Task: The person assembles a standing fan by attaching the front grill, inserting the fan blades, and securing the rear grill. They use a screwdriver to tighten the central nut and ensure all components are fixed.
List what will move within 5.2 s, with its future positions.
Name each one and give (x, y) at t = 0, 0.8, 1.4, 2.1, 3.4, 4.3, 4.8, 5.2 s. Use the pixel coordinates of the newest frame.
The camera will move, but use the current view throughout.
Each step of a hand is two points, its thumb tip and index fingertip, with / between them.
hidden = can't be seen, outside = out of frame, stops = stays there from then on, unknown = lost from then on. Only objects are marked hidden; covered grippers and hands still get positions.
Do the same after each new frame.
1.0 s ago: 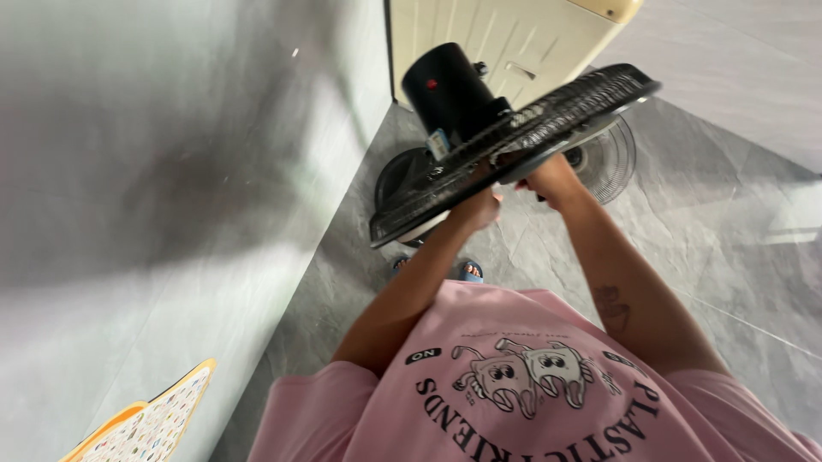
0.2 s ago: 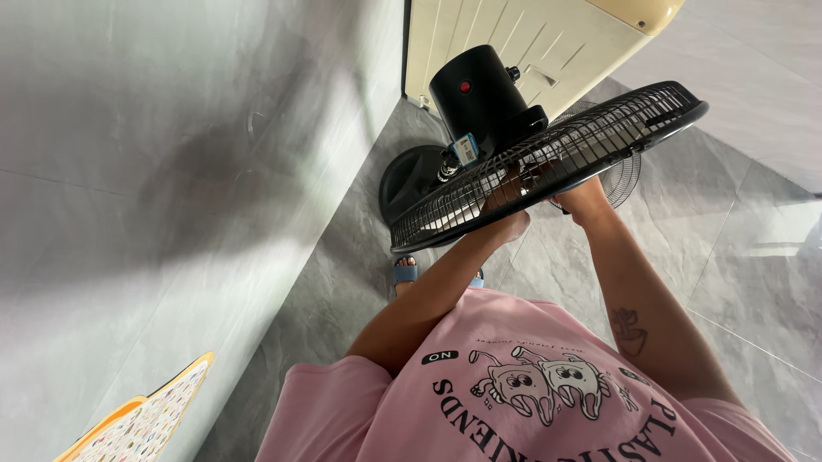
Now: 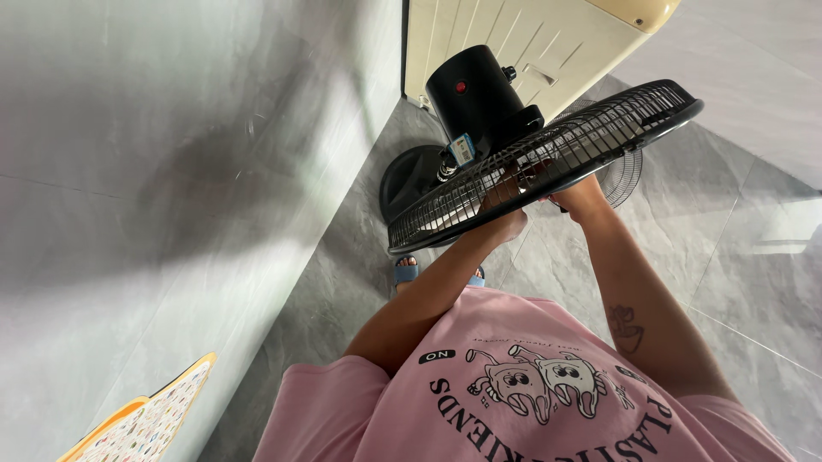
white fan blades: (505, 190) (505, 184) (498, 185) (501, 181) (542, 162) (518, 163) (511, 166) (507, 166)
black-handled screwdriver: (557, 204) (555, 203) (549, 202) (547, 202) hidden hidden hidden (545, 194)
left hand: (516, 211)/(517, 180) (517, 202)/(531, 184) (508, 206)/(509, 172) (511, 211)/(510, 174) (534, 186)/(533, 147) (510, 177)/(502, 168) (504, 182)/(495, 174) (503, 181)/(495, 177)
right hand: (537, 182)/(536, 183) (534, 173)/(532, 182) (535, 173)/(528, 182) (532, 174)/(525, 183) (555, 160)/(544, 161) (538, 162)/(528, 160) (533, 168)/(524, 165) (528, 167)/(520, 166)

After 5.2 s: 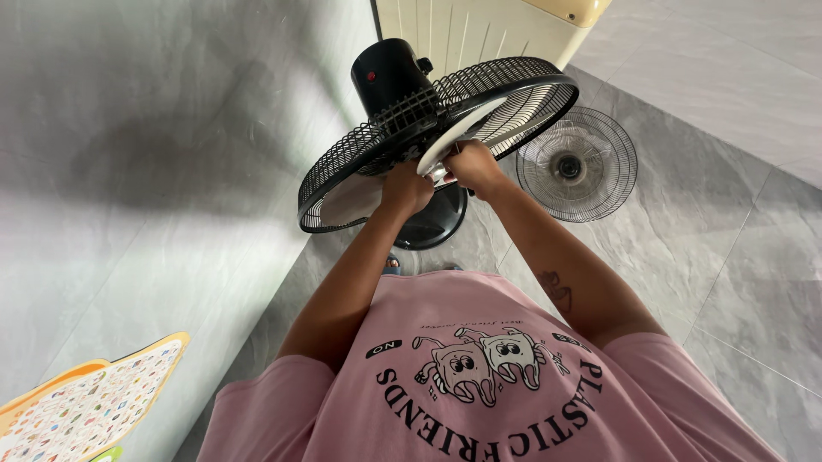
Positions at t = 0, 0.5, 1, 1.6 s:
white fan blades: (434, 163) (437, 161) (409, 170) (401, 184)
left hand: (429, 176)/(425, 174) (427, 174)/(433, 168) (414, 205)/(416, 185) (393, 236)/(399, 215)

